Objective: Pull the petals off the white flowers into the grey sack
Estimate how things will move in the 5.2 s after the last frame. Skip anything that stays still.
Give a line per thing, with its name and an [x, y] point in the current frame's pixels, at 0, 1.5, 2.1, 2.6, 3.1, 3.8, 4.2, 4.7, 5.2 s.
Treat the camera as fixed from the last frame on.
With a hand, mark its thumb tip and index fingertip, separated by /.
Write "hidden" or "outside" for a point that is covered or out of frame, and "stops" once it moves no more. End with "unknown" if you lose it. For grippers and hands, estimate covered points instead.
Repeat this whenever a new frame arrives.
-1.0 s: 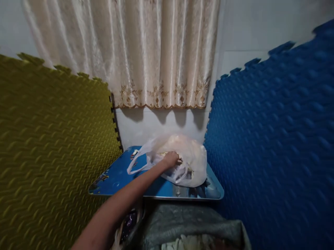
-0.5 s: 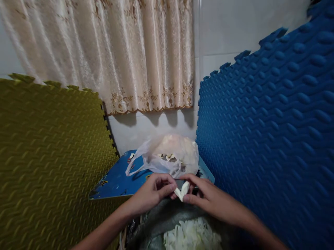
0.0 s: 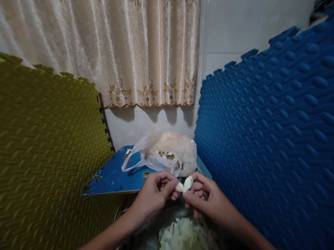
white flower of stacked petals: [185, 185] [196, 185] [202, 193] [201, 195] [199, 193] [198, 186] [204, 184] [213, 189] [208, 192]
left hand: [184, 181]/[180, 188] [200, 187]/[200, 203] [207, 200]/[203, 212] [204, 201]/[201, 214] [193, 198]/[196, 210] [192, 180]/[191, 181] [190, 180]/[189, 175] [195, 188]/[187, 191] [190, 177]/[185, 183]
right hand: [182, 192]/[186, 189] [191, 195]/[194, 180] [194, 198]/[192, 179] [195, 190]/[194, 188] unknown

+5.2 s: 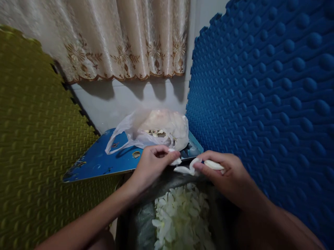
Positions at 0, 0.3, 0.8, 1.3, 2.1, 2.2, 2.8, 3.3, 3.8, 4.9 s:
white flower of stacked petals: [201, 165] [209, 167] [194, 163] [196, 166] [198, 157] [199, 157] [200, 169] [206, 155] [198, 171] [181, 179]
left hand: [181, 152]/[175, 158] [182, 157]/[182, 160] [190, 164]/[191, 160] [190, 170]/[192, 172] [183, 166]/[182, 169] [182, 166]/[180, 170] [190, 169]/[189, 159] [182, 159]/[180, 164] [193, 165]/[195, 157] [184, 166]/[180, 155]
right hand: [193, 163]/[192, 168] [193, 171]/[192, 166] [192, 163]/[189, 155] [194, 161]/[198, 157] [201, 151]/[192, 151] [202, 150]/[194, 151] [191, 164]/[194, 168] [203, 148]/[197, 152] [192, 164]/[192, 168] [187, 171]/[186, 164]

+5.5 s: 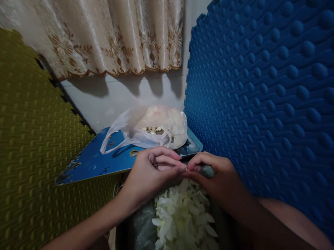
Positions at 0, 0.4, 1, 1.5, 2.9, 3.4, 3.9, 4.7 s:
white flower of stacked petals: [187, 169] [192, 172] [181, 168] [181, 171] [190, 178] [188, 175] [183, 179] hidden
left hand: [191, 171]/[181, 159] [192, 173]/[190, 165] [180, 160]/[179, 150] [181, 167]/[178, 147] [185, 196]/[188, 166] [181, 168]/[184, 174] [188, 173]/[188, 170] [158, 127]/[155, 124]
right hand: [182, 173]/[189, 173] [189, 162]/[190, 169] [191, 164]/[193, 171] [190, 162]/[202, 180] [188, 164]/[182, 163] [189, 164]/[195, 166] [184, 167]/[195, 170] [190, 177]/[193, 183]

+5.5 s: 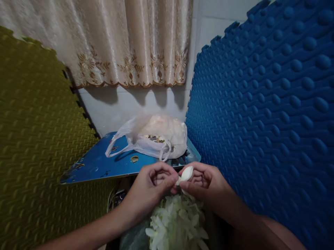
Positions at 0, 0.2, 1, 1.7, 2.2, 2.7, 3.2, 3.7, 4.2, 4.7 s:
white flower of stacked petals: [185, 176] [181, 178] [175, 178] [190, 180] [188, 180] [185, 178] [191, 171] [187, 174] [189, 168] [189, 172]
left hand: [181, 174]/[177, 175] [179, 188]/[168, 178] [171, 174]/[165, 173] [184, 203]/[198, 189] [190, 202]/[192, 176] [181, 181]/[183, 194] [186, 172]/[195, 159] [184, 173]/[189, 179] [180, 169]/[189, 161] [171, 165]/[177, 168]
right hand: [177, 185]/[178, 178] [175, 184]/[178, 181] [168, 205]/[168, 167] [190, 164]/[186, 177] [185, 168]/[176, 176] [185, 171]/[180, 189] [192, 159]/[190, 178] [187, 165]/[189, 185] [191, 158]/[183, 158] [189, 163]/[190, 154]

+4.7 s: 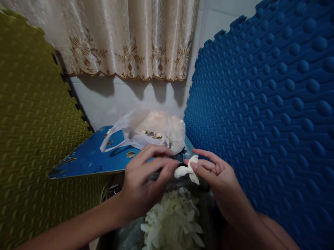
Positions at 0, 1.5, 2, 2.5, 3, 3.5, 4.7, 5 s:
white flower of stacked petals: [189, 169] [193, 178] [192, 171] [192, 175] [192, 187] [196, 173] [189, 163] [196, 159]
left hand: [172, 163]/[179, 165] [190, 176]/[191, 166] [179, 163]/[178, 165] [182, 195]/[178, 164] [193, 179]/[193, 174] [184, 178]/[179, 166] [181, 160]/[181, 167] [180, 160]/[179, 167]
right hand: [191, 161]/[191, 151] [187, 173]/[190, 158] [193, 157]/[191, 152] [189, 163]/[192, 152] [185, 176]/[195, 167] [196, 162]/[194, 153] [197, 157]/[195, 155] [201, 152]/[197, 148]

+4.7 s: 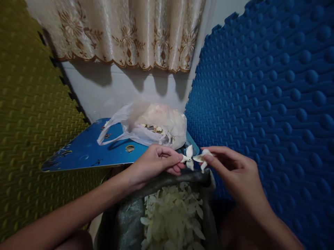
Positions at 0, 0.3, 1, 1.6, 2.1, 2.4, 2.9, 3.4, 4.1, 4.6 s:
white flower of stacked petals: [196, 159] [203, 155] [192, 164] [183, 179] [182, 178] [169, 172] [178, 176] [179, 176] [182, 167] [178, 164]
left hand: [187, 156]/[185, 163] [186, 155]/[184, 163] [181, 158]/[179, 165] [176, 162]/[187, 160] [187, 164]/[187, 168] [176, 166]/[176, 168] [183, 169]/[187, 165] [178, 175]/[180, 156] [181, 169]/[179, 159] [177, 164]/[176, 152]
right hand: [204, 154]/[201, 151] [209, 148]/[203, 144] [201, 159]/[201, 149] [191, 171]/[192, 148] [188, 179]/[199, 168] [188, 186]/[189, 180] [177, 184]/[172, 174] [186, 173]/[183, 163] [195, 160]/[192, 162] [191, 165]/[189, 162]

